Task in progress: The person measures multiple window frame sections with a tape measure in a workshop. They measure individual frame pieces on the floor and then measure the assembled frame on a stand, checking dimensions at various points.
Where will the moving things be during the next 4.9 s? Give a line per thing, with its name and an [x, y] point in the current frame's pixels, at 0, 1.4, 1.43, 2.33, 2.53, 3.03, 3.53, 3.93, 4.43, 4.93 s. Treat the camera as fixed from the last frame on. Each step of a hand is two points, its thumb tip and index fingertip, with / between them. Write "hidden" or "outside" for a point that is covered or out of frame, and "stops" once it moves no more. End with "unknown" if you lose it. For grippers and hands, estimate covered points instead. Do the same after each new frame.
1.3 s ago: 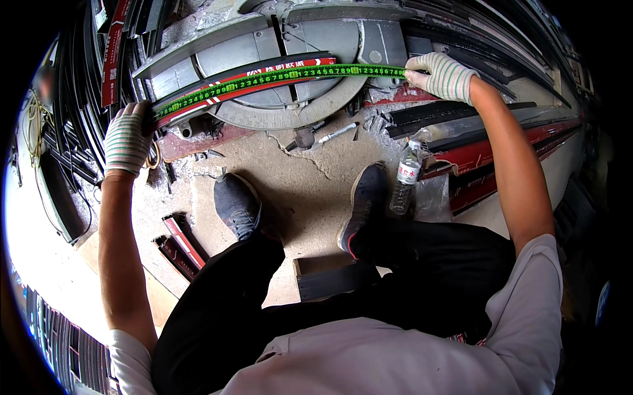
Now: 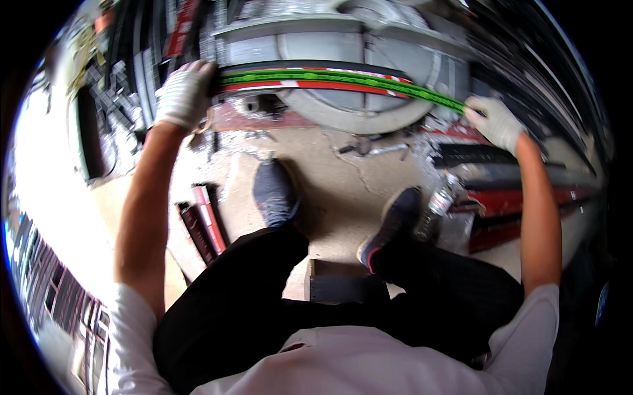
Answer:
green tape measure: [331, 78] [316, 28] [316, 27] [339, 39] [332, 43] [338, 54] [359, 268] [497, 294] [475, 273] [337, 194]
short red and black frame section: [302, 83] [256, 81] [257, 80] [284, 89] [276, 105] [311, 133] [357, 135] [454, 130] [460, 147] [460, 154]
left hand: [210, 86]/[214, 66] [233, 96]/[220, 55] [233, 99]/[221, 58] [215, 118]/[210, 109] [216, 154]/[209, 147] [243, 185]/[232, 169] [238, 159]/[230, 145] [365, 156]/[357, 148] [403, 154]/[396, 133] [405, 158]/[403, 143]
right hand: [467, 112]/[468, 113] [472, 112]/[471, 119] [472, 112]/[472, 119] [509, 168]/[506, 167] [511, 173]/[508, 168] [536, 254]/[531, 239] [521, 275]/[520, 252] [526, 263]/[521, 242] [517, 252]/[512, 240] [514, 247]/[513, 240]

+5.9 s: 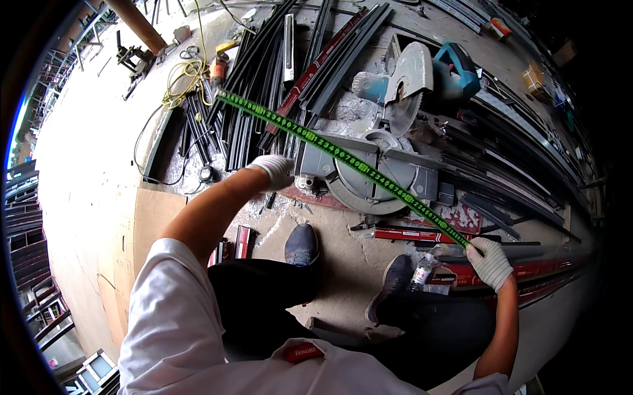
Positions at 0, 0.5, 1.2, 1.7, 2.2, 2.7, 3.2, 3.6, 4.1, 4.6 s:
green tape measure: [356, 164] [363, 158] [363, 164] [359, 168] [361, 168] [368, 164] [369, 164] [368, 165] [370, 163] [372, 160]
long red and black frame section: [313, 68] [301, 85] [299, 92] [288, 121] [292, 118] [285, 128] [291, 131] [298, 134] [300, 131] [297, 146]
left hand: [292, 182]/[287, 174] [274, 133]/[263, 134] [266, 161]/[260, 158] [261, 214]/[260, 217] [256, 189]/[263, 194] [251, 173]/[270, 181] [265, 166]/[282, 177] [277, 194]/[284, 198] [291, 189]/[279, 184] [279, 190]/[278, 194]

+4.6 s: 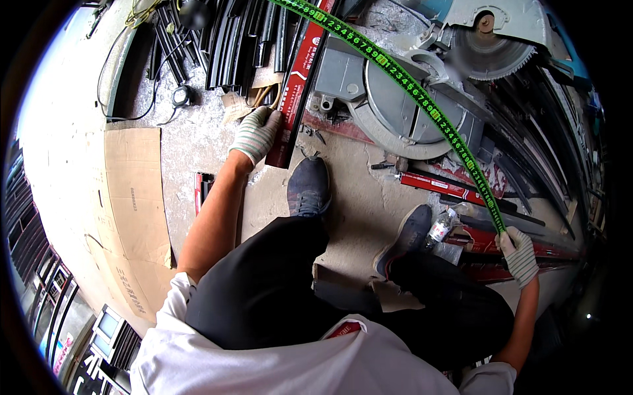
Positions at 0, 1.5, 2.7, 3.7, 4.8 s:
green tape measure: [410, 87] [425, 53] [547, 120] [373, 159] [371, 131]
long red and black frame section: [309, 54] [276, 5] [379, 139] [377, 124] [370, 118]
left hand: [281, 112]/[279, 117] [244, 187]/[233, 179] [200, 164]/[200, 150] [199, 104]/[205, 91] [234, 104]/[226, 81]
right hand: [502, 234]/[498, 242] [508, 232]/[502, 240] [528, 250]/[518, 253] [490, 246]/[488, 248] [493, 218]/[493, 220]

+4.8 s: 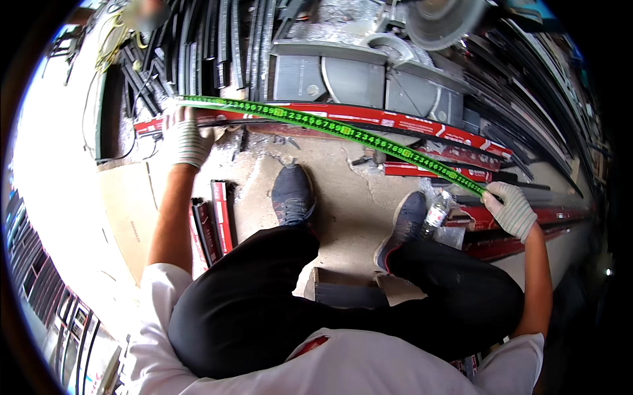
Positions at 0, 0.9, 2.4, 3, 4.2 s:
green tape measure: [336, 128] [245, 106] [248, 117] [241, 116] [373, 117]
long red and black frame section: [341, 114] [317, 117] [335, 111] [326, 110] [356, 102]
left hand: [205, 127]/[193, 107] [304, 124]/[305, 88] [301, 121]/[302, 95] [303, 121]/[306, 96] [234, 113]/[241, 91]
right hand: [487, 196]/[488, 198] [375, 116]/[381, 117] [361, 119]/[370, 123] [359, 119]/[366, 118] [480, 149]/[479, 149]

